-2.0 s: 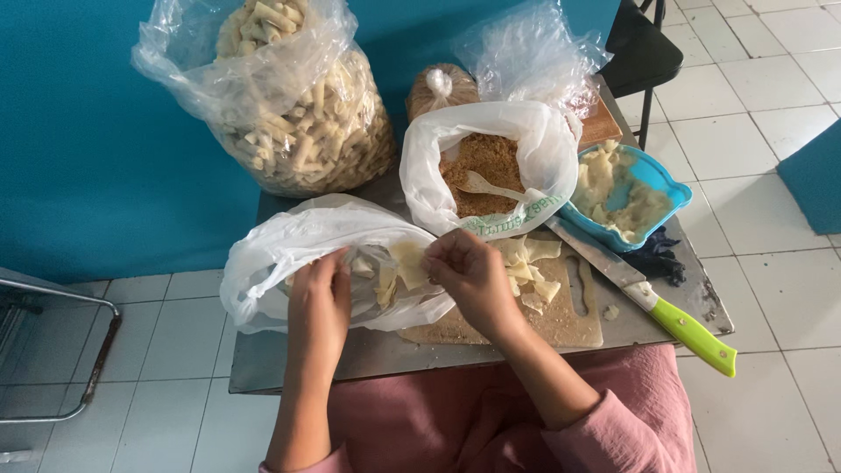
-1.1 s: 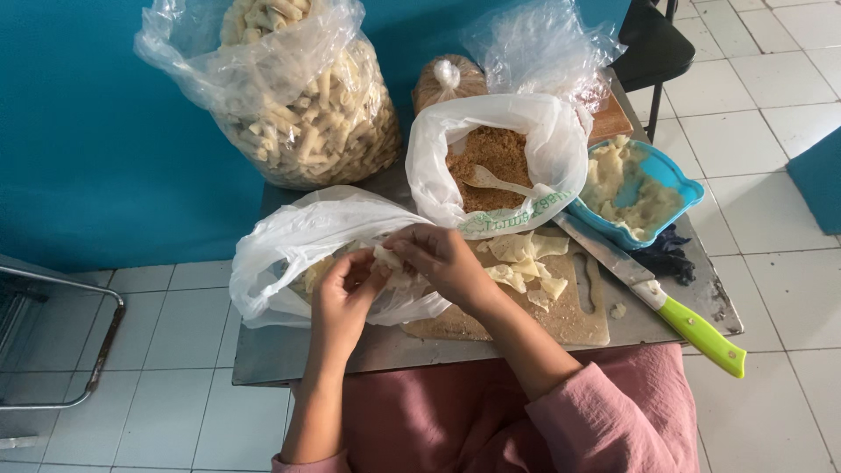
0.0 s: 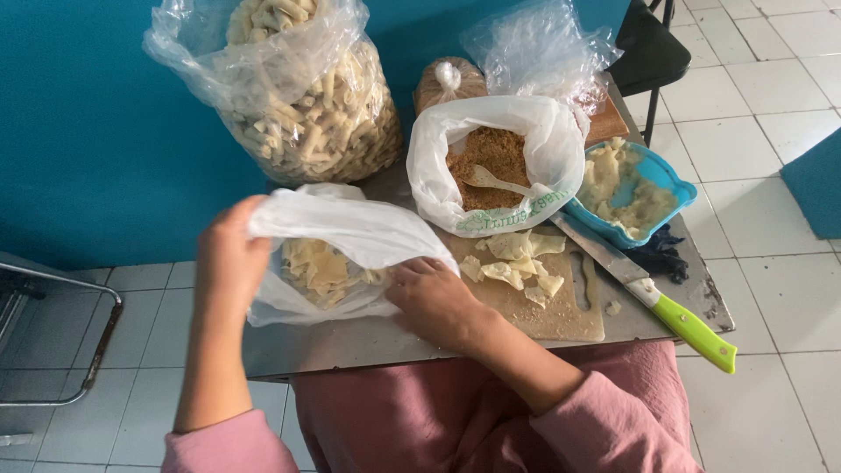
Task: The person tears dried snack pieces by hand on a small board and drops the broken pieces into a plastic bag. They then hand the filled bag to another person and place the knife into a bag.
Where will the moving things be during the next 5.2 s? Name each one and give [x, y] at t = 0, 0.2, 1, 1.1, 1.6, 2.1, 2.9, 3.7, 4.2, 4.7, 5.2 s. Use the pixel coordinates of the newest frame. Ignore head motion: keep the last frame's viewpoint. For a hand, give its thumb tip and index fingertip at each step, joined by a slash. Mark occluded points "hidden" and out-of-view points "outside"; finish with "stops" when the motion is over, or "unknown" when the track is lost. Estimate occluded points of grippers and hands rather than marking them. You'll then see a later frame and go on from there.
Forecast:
white plastic bag: [342, 254] [325, 270] outside [616, 467] [603, 442] [631, 440] [603, 439] [594, 440] [584, 431] [589, 421] [588, 421]
pile of pale broken snack pieces: [518, 263] [518, 263] [518, 263] [518, 263] [518, 263] [518, 263] [512, 260] [598, 350] hidden hidden hidden
left hand: [275, 233]/[266, 189] [253, 256]/[248, 225] [528, 408]/[553, 410] [514, 381]/[549, 392] [557, 441]/[568, 411] [569, 374]/[589, 384] [557, 432]/[571, 403] [547, 417]/[564, 397] [539, 404]/[561, 388] [547, 387]/[572, 390] [555, 387]/[578, 376]
right hand: [395, 311]/[388, 287] [420, 296]/[399, 285] outside outside/[708, 454] [695, 417]/[676, 405] [724, 434]/[692, 413] [522, 275]/[550, 248] [611, 346]/[600, 331] [614, 413]/[602, 380] [620, 428]/[601, 404] [622, 424]/[606, 402]

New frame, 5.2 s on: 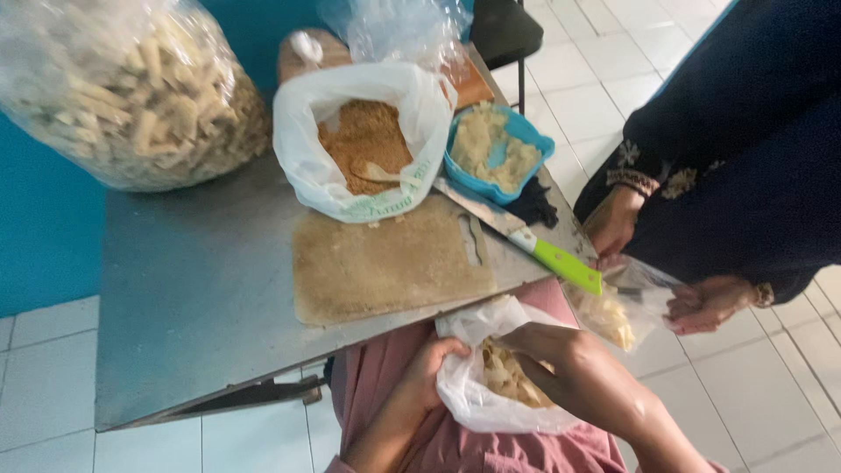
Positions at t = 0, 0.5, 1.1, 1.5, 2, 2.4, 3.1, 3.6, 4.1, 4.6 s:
white plastic bag: [499, 368] [511, 370] [497, 387] [486, 382] [511, 370] [512, 389] [649, 366] [670, 376] [665, 422] [658, 443]
left hand: [468, 345]/[487, 330] [469, 344]/[485, 320] [465, 350]/[477, 347] [471, 357]/[481, 358] [468, 350]/[483, 351] [486, 373]/[500, 364] [662, 349]/[670, 341] [670, 376]/[655, 329] [716, 395]/[746, 364] [675, 365]/[674, 351]
right hand: [521, 361]/[505, 345] [524, 301]/[518, 295] [466, 319]/[449, 293] [381, 250]/[372, 233] [488, 383]/[477, 362] [572, 401]/[594, 350] [735, 356]/[723, 330] [719, 376]/[666, 341] [686, 350]/[638, 324] [653, 423]/[615, 397]

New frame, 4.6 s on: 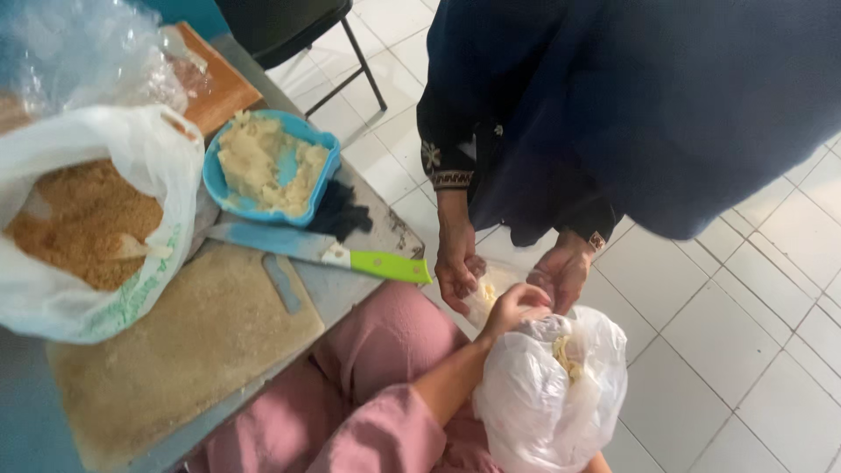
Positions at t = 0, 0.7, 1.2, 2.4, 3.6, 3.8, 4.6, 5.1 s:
white plastic bag: [552, 388] [530, 287] [521, 292] [556, 333] [528, 387] [429, 399] [53, 443] outside
left hand: [549, 305]/[547, 290] [514, 293]/[511, 296] [531, 312]/[534, 312] [541, 422]/[564, 419] [463, 391]/[458, 389] [361, 463]/[362, 389] outside outside
right hand: [541, 373]/[508, 357] [494, 253]/[475, 250] [483, 259]/[469, 257] [508, 265]/[499, 259] [513, 361]/[509, 343] [435, 367]/[428, 350] [332, 204]/[326, 186] [189, 90]/[154, 43]

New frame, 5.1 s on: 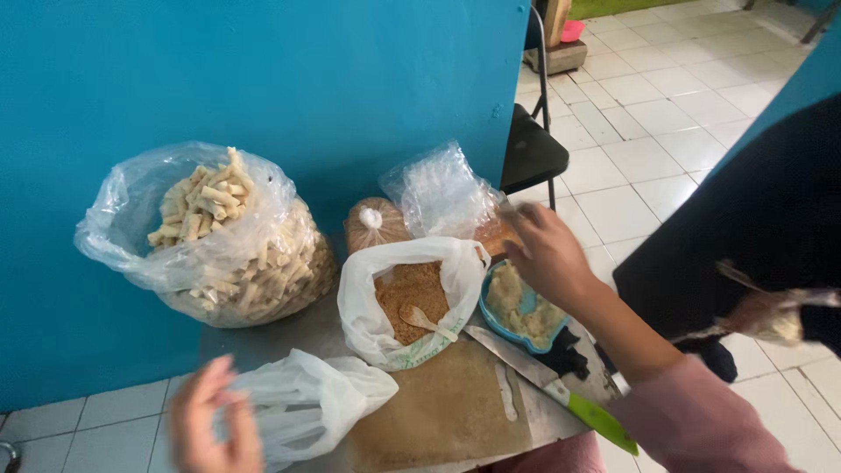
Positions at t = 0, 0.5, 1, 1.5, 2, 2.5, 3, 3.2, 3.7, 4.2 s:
white plastic bag: [300, 405] [274, 403] [275, 401] [279, 404] [284, 405] [284, 405] [275, 401] [314, 434] [326, 451] [317, 425]
knife with green handle: [555, 389] [555, 389] [555, 389] [555, 389] [555, 389] [555, 389] [562, 397] [612, 435] outside [340, 427]
clear crinkled plastic bags: [440, 192] [437, 184] [433, 153] [434, 177] stops
left hand: [236, 388]/[217, 359] [344, 391]/[335, 364] [345, 389]/[337, 370] [341, 397]/[327, 369] [366, 442]/[350, 423] outside [326, 430]/[298, 414] [374, 453]/[355, 430] [286, 450]/[269, 417] [305, 472]/[299, 460]
right hand: [510, 245]/[504, 215] [454, 233]/[433, 202] [452, 169]/[447, 167] [438, 220]/[431, 191] [434, 207]/[438, 151] [525, 439]/[520, 403] [596, 442]/[593, 405] outside/[654, 439] outside outside/[342, 432]

